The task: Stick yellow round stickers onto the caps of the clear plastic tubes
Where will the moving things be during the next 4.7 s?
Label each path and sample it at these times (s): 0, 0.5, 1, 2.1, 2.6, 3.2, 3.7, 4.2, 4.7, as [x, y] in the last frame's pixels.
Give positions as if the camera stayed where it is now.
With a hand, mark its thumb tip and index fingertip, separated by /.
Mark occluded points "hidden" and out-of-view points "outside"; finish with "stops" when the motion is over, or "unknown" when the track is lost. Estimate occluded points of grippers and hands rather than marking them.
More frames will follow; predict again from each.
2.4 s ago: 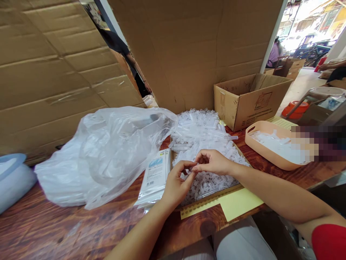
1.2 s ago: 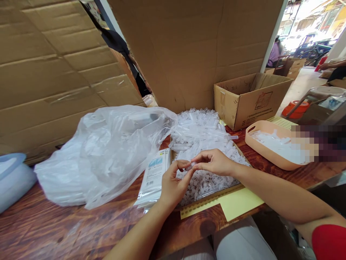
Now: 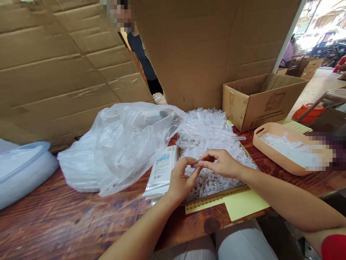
right hand: [198, 164]/[199, 164] [197, 164]/[202, 166] [198, 163]/[203, 166] [199, 160]/[205, 166] [199, 164]/[204, 164] [200, 163]/[202, 161] [201, 163]/[199, 159] stops

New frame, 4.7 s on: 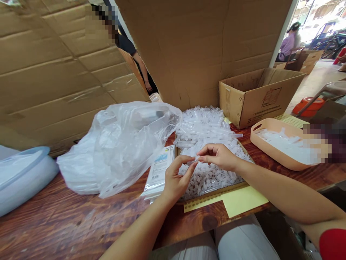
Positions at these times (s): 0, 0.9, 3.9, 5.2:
clear plastic tube with cap: [195, 159] [194, 161] [199, 170] [191, 160]
left hand: [195, 163]/[194, 161] [196, 164]/[193, 160] [204, 173]/[203, 169] [193, 159]/[193, 157]
right hand: [197, 162]/[198, 157] [196, 164]/[198, 158] [212, 212]/[191, 203] [195, 167]/[189, 164]

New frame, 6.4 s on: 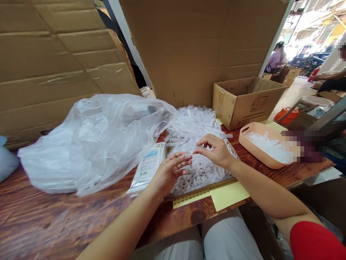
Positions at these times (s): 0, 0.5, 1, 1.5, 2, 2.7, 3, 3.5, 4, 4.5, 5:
left hand: [188, 157]/[186, 155] [189, 160]/[188, 158] [190, 162]/[188, 161] [190, 162]/[186, 161] [192, 162]/[190, 157] [184, 167]/[187, 164] [185, 167]/[187, 164] [182, 166]/[186, 163] [181, 167]/[185, 166] [183, 165]/[187, 161] [184, 165]/[186, 162]
right hand: [193, 152]/[197, 148] [191, 156]/[194, 151] [188, 161]/[194, 156] [188, 165]/[196, 159] [196, 161]/[195, 160] [230, 160]/[230, 157] [230, 162]/[228, 160] [225, 162]/[224, 158] [208, 153]/[210, 155] [206, 157]/[204, 162] [202, 156]/[204, 157]

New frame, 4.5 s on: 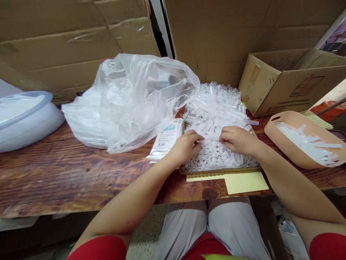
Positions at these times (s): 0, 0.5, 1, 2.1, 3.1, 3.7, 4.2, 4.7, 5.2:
left hand: [199, 143]/[204, 141] [200, 143]/[203, 141] [194, 138]/[192, 132] [184, 129]/[189, 127] [186, 134]/[190, 129] [189, 135]/[191, 129] stops
right hand: [224, 140]/[221, 144] [220, 138]/[221, 139] [216, 142]/[217, 143] [207, 157]/[208, 159] [207, 157]/[212, 161] stops

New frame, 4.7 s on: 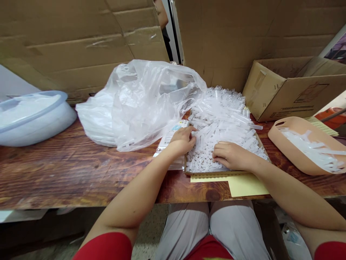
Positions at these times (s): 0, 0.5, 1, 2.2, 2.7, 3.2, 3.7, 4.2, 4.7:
clear plastic tube with cap: [256, 127] [256, 127] [256, 127] [256, 127] [257, 113] [235, 126] hidden hidden hidden
clear plastic tube with cap: hidden hidden hidden hidden hidden hidden hidden [237, 152] [243, 118]
left hand: [194, 137]/[196, 131] [193, 138]/[195, 130] [193, 140]/[194, 129] [193, 136]/[190, 128] [215, 154]/[214, 155] [227, 176]/[220, 174] [223, 174]/[219, 174] [217, 164]/[219, 167] [208, 168]/[211, 169]
right hand: [213, 158]/[215, 161] [213, 158]/[215, 161] [213, 157]/[215, 161] [256, 128]/[253, 125] [256, 112]/[258, 111] [233, 128]/[232, 126] [246, 140]/[243, 143] [247, 156]/[236, 159] [240, 124]/[242, 120]

